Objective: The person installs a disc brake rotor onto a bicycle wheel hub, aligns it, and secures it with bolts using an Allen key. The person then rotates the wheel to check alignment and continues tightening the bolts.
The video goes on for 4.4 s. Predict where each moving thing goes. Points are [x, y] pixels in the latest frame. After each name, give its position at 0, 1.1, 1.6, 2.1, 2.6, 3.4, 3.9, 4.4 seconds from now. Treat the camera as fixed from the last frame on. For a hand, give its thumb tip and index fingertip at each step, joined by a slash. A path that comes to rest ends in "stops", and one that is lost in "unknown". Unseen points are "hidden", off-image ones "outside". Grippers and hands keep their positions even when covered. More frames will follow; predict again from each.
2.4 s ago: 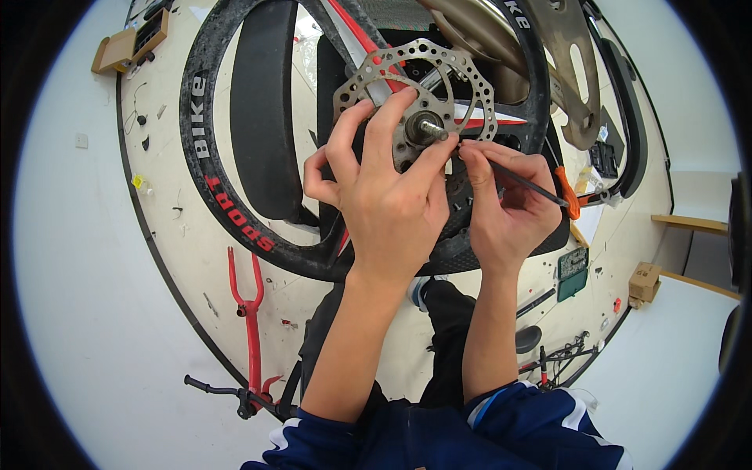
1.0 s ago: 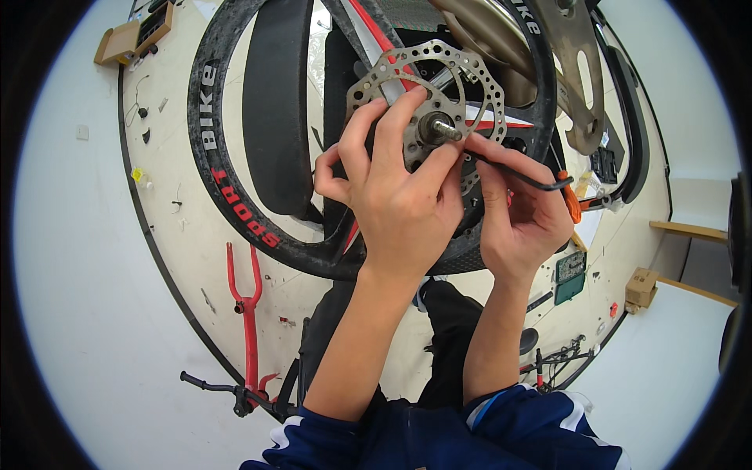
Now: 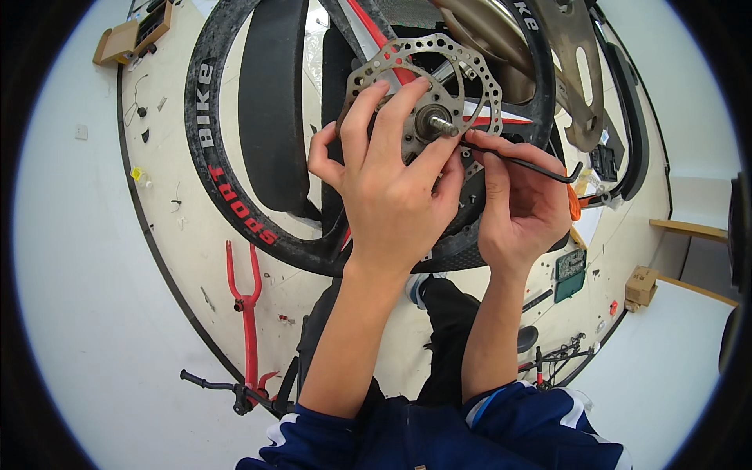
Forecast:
black L-shaped Allen key: [526, 164] [523, 180] [522, 173] [524, 170] [514, 171] [507, 168] [515, 174] [515, 168]
right hand: [486, 157]/[498, 139] [476, 155]/[490, 138] [477, 150]/[491, 135] [480, 151]/[491, 138] [474, 156]/[487, 138] [467, 156]/[480, 132] [474, 152]/[488, 136] [475, 157]/[492, 143]

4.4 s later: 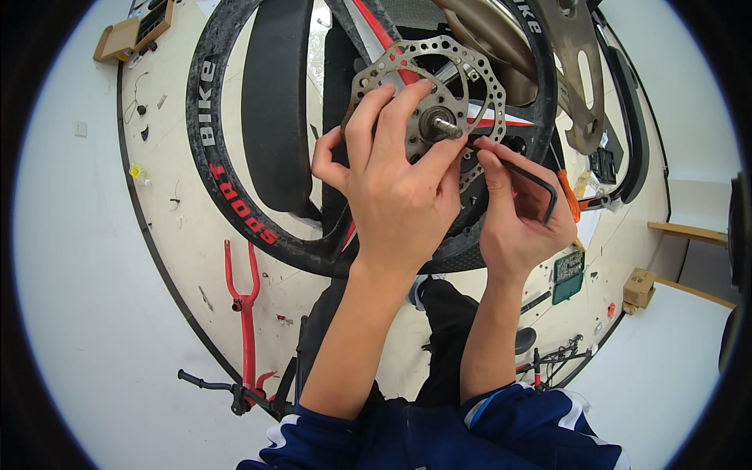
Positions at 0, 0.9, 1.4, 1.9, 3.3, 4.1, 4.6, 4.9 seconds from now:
black L-shaped Allen key: [519, 170] [517, 175] [521, 173] [528, 163] [513, 141] [509, 141] [467, 143] [474, 144]
left hand: [449, 151]/[455, 145] [446, 152]/[454, 145] [454, 153]/[462, 144] [422, 172]/[432, 139] [368, 130]/[374, 131] [390, 131]/[377, 130] [402, 130]/[379, 137] [404, 129]/[381, 140]
right hand: [479, 159]/[497, 145] [477, 157]/[488, 137] [480, 153]/[495, 140] [495, 149]/[503, 137] [491, 139]/[491, 149] [516, 147]/[495, 150] [464, 150]/[467, 144] [476, 152]/[476, 144]

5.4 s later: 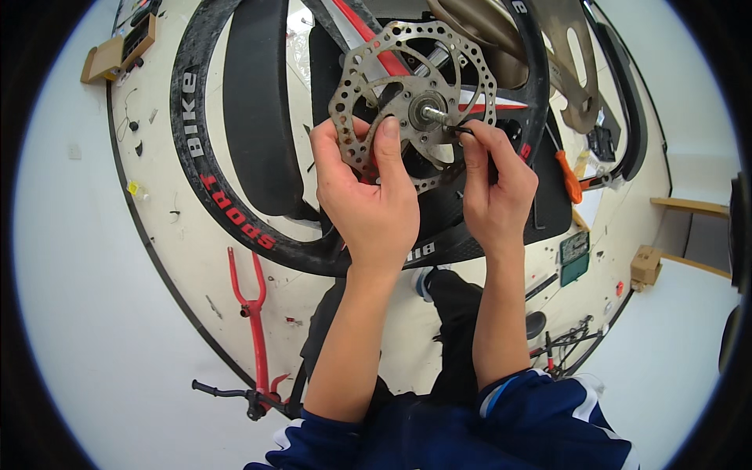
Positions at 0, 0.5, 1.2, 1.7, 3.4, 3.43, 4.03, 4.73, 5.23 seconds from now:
black L-shaped Allen key: [463, 129] [454, 130] [455, 134] [459, 139] [456, 128] [456, 128] [457, 132] [505, 129] [500, 132]
left hand: [389, 118]/[365, 132] [389, 125]/[361, 137] [393, 121]/[365, 135] [396, 119]/[371, 135] [395, 118]/[368, 134] [395, 118]/[368, 134] [392, 119]/[367, 134] [369, 120]/[360, 126] [369, 118]/[356, 123]
right hand: [463, 141]/[465, 128] [453, 142]/[458, 125] [453, 146]/[459, 129] [459, 146]/[468, 147] [454, 138]/[473, 150] [453, 138]/[471, 151] [457, 134]/[472, 152] [474, 121]/[474, 121] [468, 121]/[470, 126]

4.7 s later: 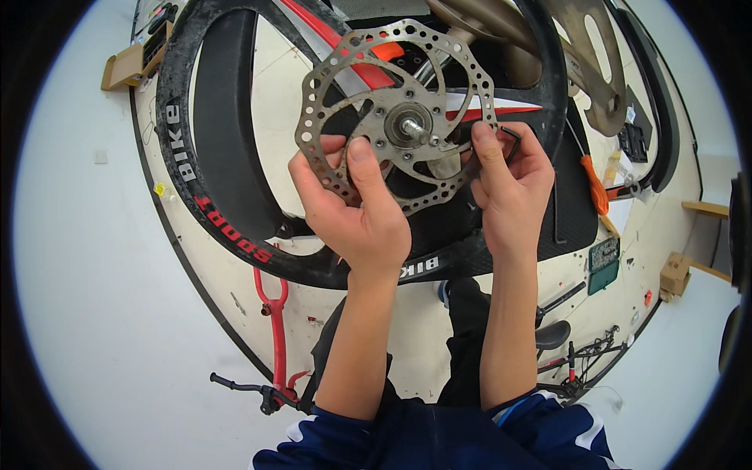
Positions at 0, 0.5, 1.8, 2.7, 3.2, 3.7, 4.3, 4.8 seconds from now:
black L-shaped Allen key: [512, 137] [508, 140] [510, 132] [511, 122] [519, 125] [464, 128] [447, 124] [450, 118]
small dark rotor bolt: [435, 141] [435, 141] [435, 141] [435, 141] [435, 141] [435, 141] [432, 126] [439, 124]
left hand: [351, 139]/[346, 144] [351, 136]/[342, 141] [317, 154]/[343, 171] [322, 152]/[348, 167] [319, 150]/[345, 167] [325, 138]/[353, 156] [326, 130]/[347, 161] [337, 131]/[356, 150]
right hand: [475, 129]/[478, 128] [469, 130]/[474, 134] [474, 120]/[471, 118] [475, 111]/[473, 108] [487, 115]/[484, 119] [467, 136]/[461, 151] [446, 137]/[453, 136] [475, 136]/[464, 120]

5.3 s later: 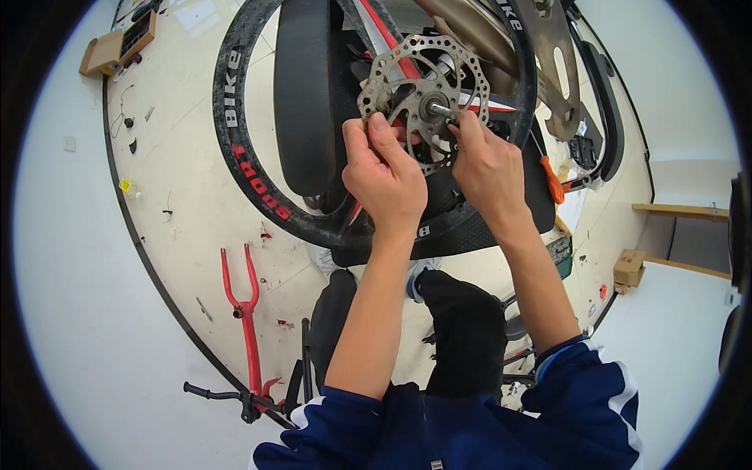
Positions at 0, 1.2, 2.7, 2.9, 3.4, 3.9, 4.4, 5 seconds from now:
black L-shaped Allen key: [451, 123] [519, 129] [536, 152] [530, 153] [518, 133] [518, 131] [518, 125] [528, 141]
left hand: [379, 115]/[385, 132] [421, 161]/[386, 125] [449, 198]/[451, 190] [448, 204]/[450, 198] [425, 151]/[436, 138] [403, 136]/[404, 103] [406, 136]/[405, 99] [413, 131]/[405, 99]
right hand: [454, 131]/[461, 127] [499, 120]/[500, 148] [545, 136]/[531, 152] [541, 136]/[525, 148] [527, 133]/[512, 147] [524, 130]/[510, 146] [521, 127]/[506, 143] [537, 134]/[524, 117]

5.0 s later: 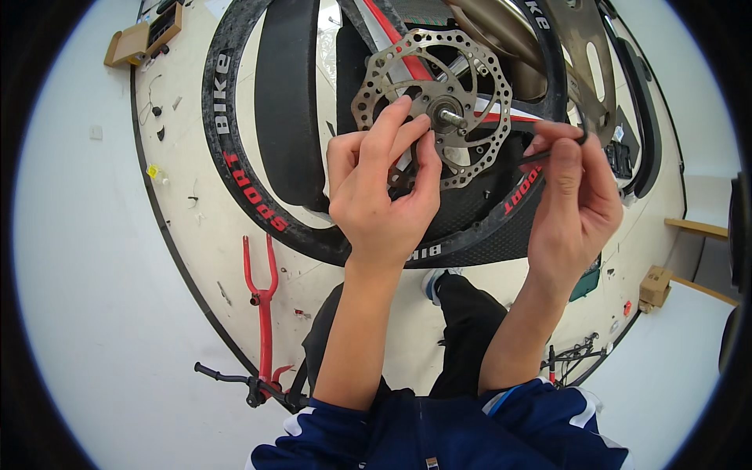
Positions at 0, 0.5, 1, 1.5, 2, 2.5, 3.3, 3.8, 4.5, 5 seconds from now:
black L-shaped Allen key: [548, 153] [508, 137] [508, 137] [503, 162] [512, 151] [506, 156] [491, 162] [482, 163] [488, 175] [483, 157]
left hand: [421, 135]/[405, 100] [423, 135]/[405, 97] [424, 135]/[405, 96] [423, 137]/[414, 104] [429, 138]/[426, 118] [421, 141]/[426, 117] [422, 141]/[425, 119] [421, 145]/[432, 117] stops
right hand: [558, 146]/[544, 124] [519, 134]/[518, 116] [525, 134]/[520, 115] [481, 150]/[485, 127] [482, 140]/[493, 122] [472, 142]/[487, 124] [443, 151]/[467, 123] [438, 148]/[455, 123] [445, 148]/[460, 128] [443, 149]/[463, 127]

